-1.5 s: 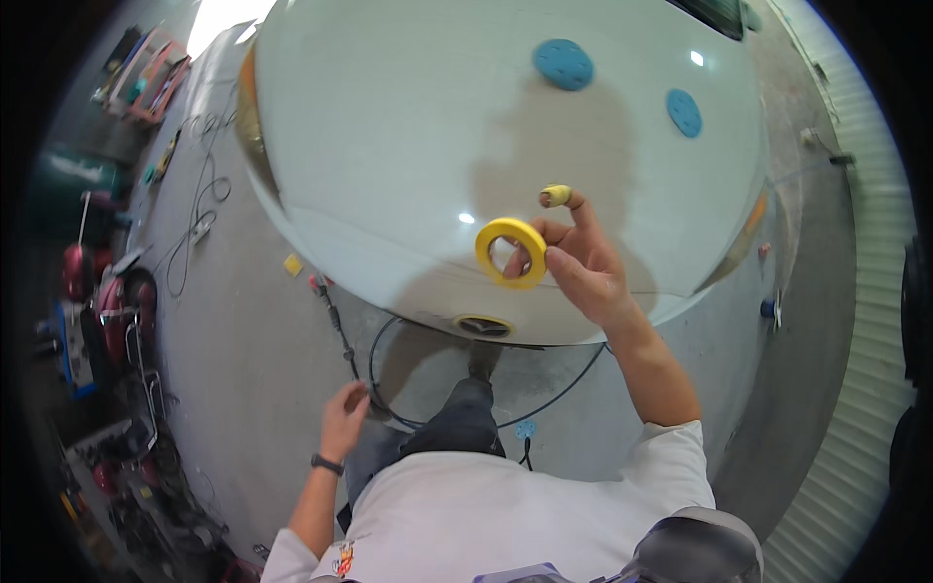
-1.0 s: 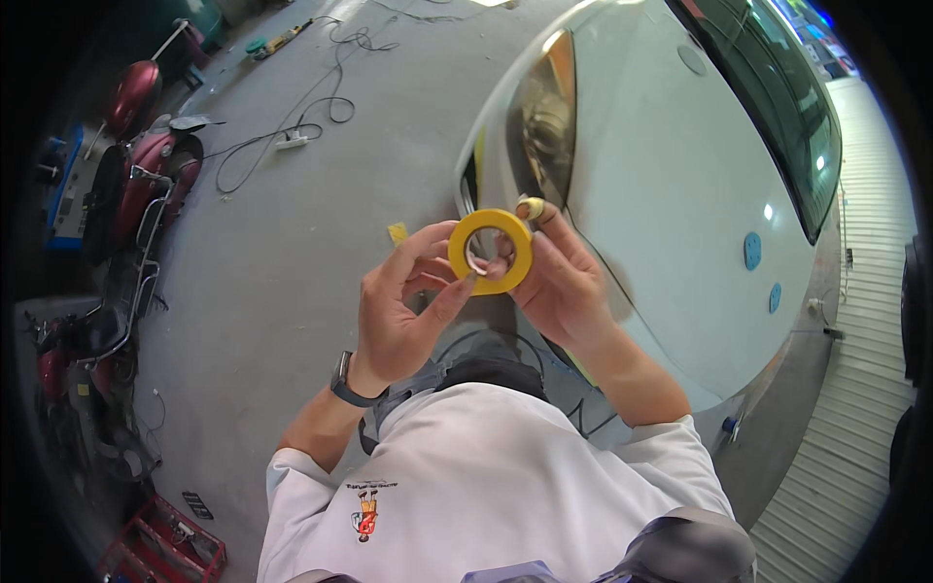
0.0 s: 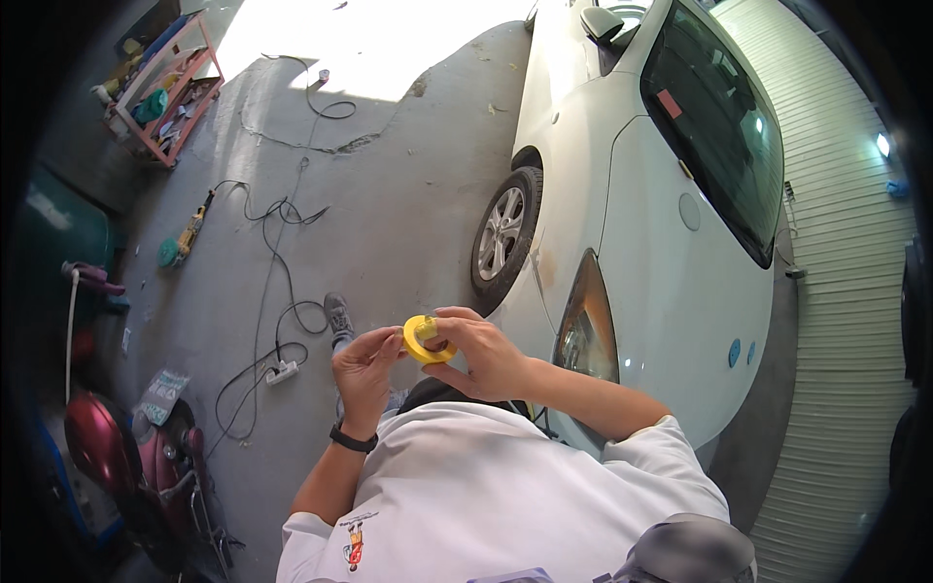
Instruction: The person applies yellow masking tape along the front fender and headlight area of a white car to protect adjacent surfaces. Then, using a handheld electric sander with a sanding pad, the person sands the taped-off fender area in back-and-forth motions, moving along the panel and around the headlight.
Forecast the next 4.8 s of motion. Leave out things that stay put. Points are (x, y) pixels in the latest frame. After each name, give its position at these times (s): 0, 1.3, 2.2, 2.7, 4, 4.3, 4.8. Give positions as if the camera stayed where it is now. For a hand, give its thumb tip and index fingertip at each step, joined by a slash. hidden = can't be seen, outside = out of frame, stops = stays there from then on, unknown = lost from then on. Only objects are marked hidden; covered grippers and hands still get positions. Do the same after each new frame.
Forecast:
yellow masking tape roll: (427, 338) (575, 95) (551, 116) (558, 112) (591, 87) (587, 77) (601, 80)
left hand: (394, 337)/(399, 327) (496, 149)/(494, 153) (513, 160)/(513, 164) (513, 161)/(512, 165) (526, 150)/(527, 151) (528, 142)/(530, 144) (534, 137)/(533, 140)
right hand: (426, 372)/(431, 341) (575, 102)/(573, 95) (546, 115)/(544, 112) (555, 113)/(551, 107) (585, 94)/(585, 91) (581, 85)/(581, 81) (595, 87)/(595, 85)

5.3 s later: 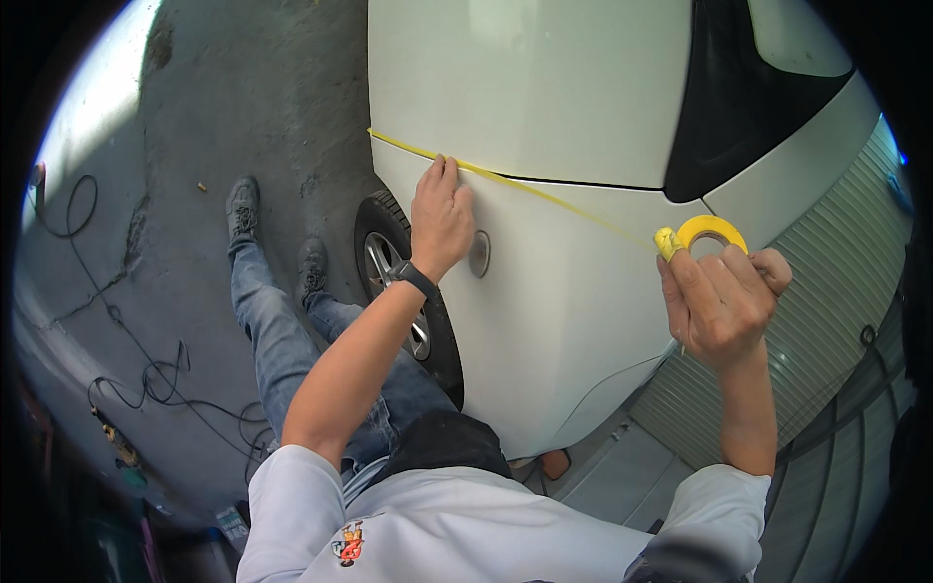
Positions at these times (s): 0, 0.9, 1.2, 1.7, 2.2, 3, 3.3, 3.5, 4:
yellow masking tape roll: (710, 242) (732, 217) (732, 206) (730, 201) (703, 241) (615, 415) (713, 349) (753, 311) (762, 289)
left hand: (459, 190)/(448, 160) (492, 202)/(473, 167) (528, 223)/(516, 172) (582, 233)/(608, 186) (623, 220)/(656, 178) (589, 404)/(583, 391) (624, 268)/(615, 267) (652, 196)/(648, 191) (652, 178)/(655, 174)
right hand: (667, 257)/(673, 252) (696, 216)/(703, 214) (696, 201)/(701, 202) (696, 196)/(694, 199) (670, 253)/(663, 248) (596, 428)/(633, 386) (682, 357)/(701, 342) (731, 311)/(739, 305) (746, 285)/(752, 279)

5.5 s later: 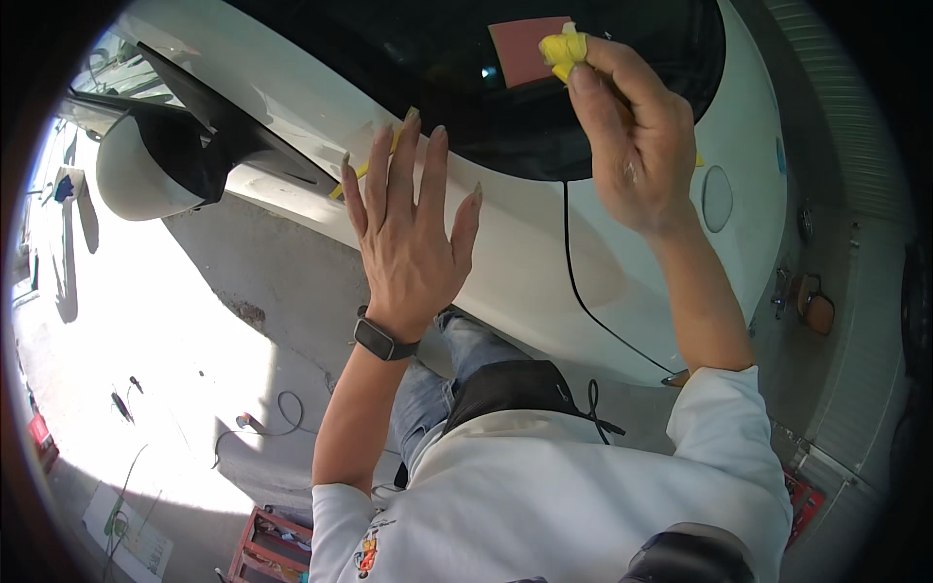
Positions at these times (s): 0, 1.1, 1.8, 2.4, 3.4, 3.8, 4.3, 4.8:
yellow masking tape roll: (569, 61) (560, 205) (557, 200) (559, 191) (574, 179) (595, 154) (593, 156) (595, 147)
left hand: (476, 199)/(447, 139) (404, 129)/(386, 122) (382, 117)/(403, 101) (366, 143)/(407, 128) (367, 152)/(414, 124) (372, 137)/(412, 107) (383, 135)/(428, 103) (411, 148)/(452, 115)
right hand: (574, 90)/(556, 54) (518, 225)/(510, 201) (516, 225)/(507, 192) (515, 219)/(510, 189) (538, 205)/(523, 167) (561, 183)/(543, 150) (558, 187)/(544, 156) (561, 172)/(546, 152)

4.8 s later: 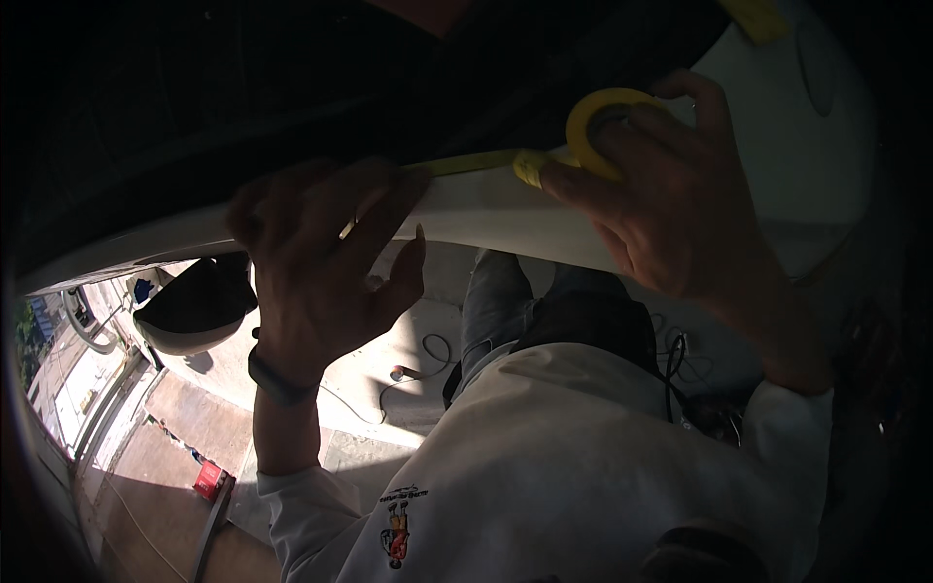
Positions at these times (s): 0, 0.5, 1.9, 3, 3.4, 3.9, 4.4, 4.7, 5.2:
yellow masking tape roll: (615, 130) (615, 120) (673, 86) (649, 120) (727, 97) (791, 86) (762, 101) (764, 103) (755, 91)
left hand: (400, 234)/(417, 181) (438, 233)/(464, 169) (487, 221)/(513, 157) (517, 210)/(538, 145) (557, 201)/(570, 135) (562, 215)/(578, 151) (461, 164)/(434, 15) (481, 164)/(441, 7) (467, 92)/outside
right hand: (578, 186)/(551, 165) (579, 170)/(545, 136) (621, 130)/(611, 102) (644, 128)/(655, 133) (644, 129)/(653, 133) (746, 64)/(747, 34) (744, 135)/(761, 102) (737, 133)/(750, 107) (733, 127)/(741, 97)

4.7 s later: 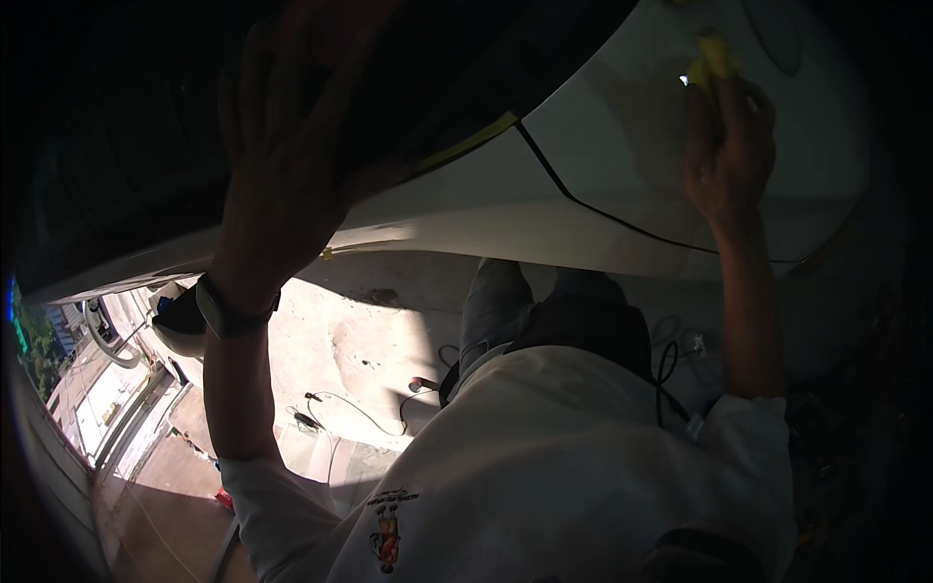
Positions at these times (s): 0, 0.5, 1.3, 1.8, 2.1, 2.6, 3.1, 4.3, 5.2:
yellow masking tape roll: (716, 58) (698, 46) (697, 69) (639, 210) (557, 276) (575, 280) (590, 251) (650, 251) (676, 258)
left hand: (414, 167)/(354, 37) (406, 104)/outside (327, 196)/(253, 36) (406, 246)/(403, 159) (519, 281)/(523, 256) (530, 282)/(549, 238) (500, 135)/(490, 123) (574, 199)/(533, 111) (601, 208)/(675, 121)
right hand: (693, 97)/(702, 66) (683, 90)/(684, 55) (674, 104)/(685, 63) (610, 251)/(641, 201) (518, 314)/(542, 292) (534, 316)/(576, 295) (552, 270)/(559, 252) (619, 236)/(629, 240) (645, 247)/(667, 241)

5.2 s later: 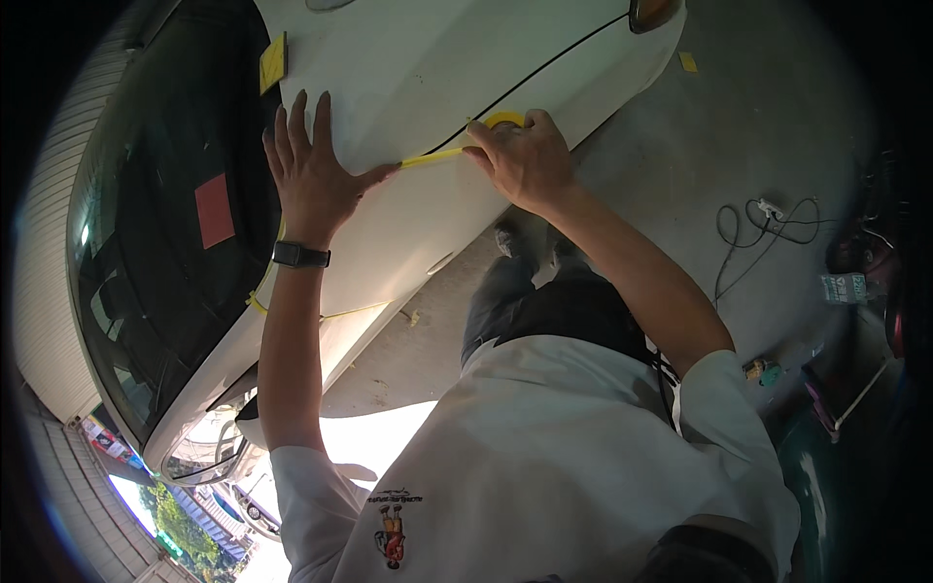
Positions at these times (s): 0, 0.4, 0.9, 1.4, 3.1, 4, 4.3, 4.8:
yellow masking tape roll: (503, 127) (504, 123) (516, 102) (576, 56) (672, 8) (644, 70) (637, 60) (627, 41)
left hand: (394, 166)/(327, 94) (421, 160)/(377, 74) (433, 147)/(404, 65) (434, 151)/(396, 76) (602, 28)/outside (636, 36)/(627, 34) outside (662, 3)/(660, 0)
right hand: (467, 150)/(476, 128) (465, 141)/(475, 132) (492, 129)/(490, 115) (550, 76)/(548, 66) (647, 6)/(646, 3) (640, 73)/(645, 60) (653, 62)/(639, 52) (645, 40)/(625, 30)

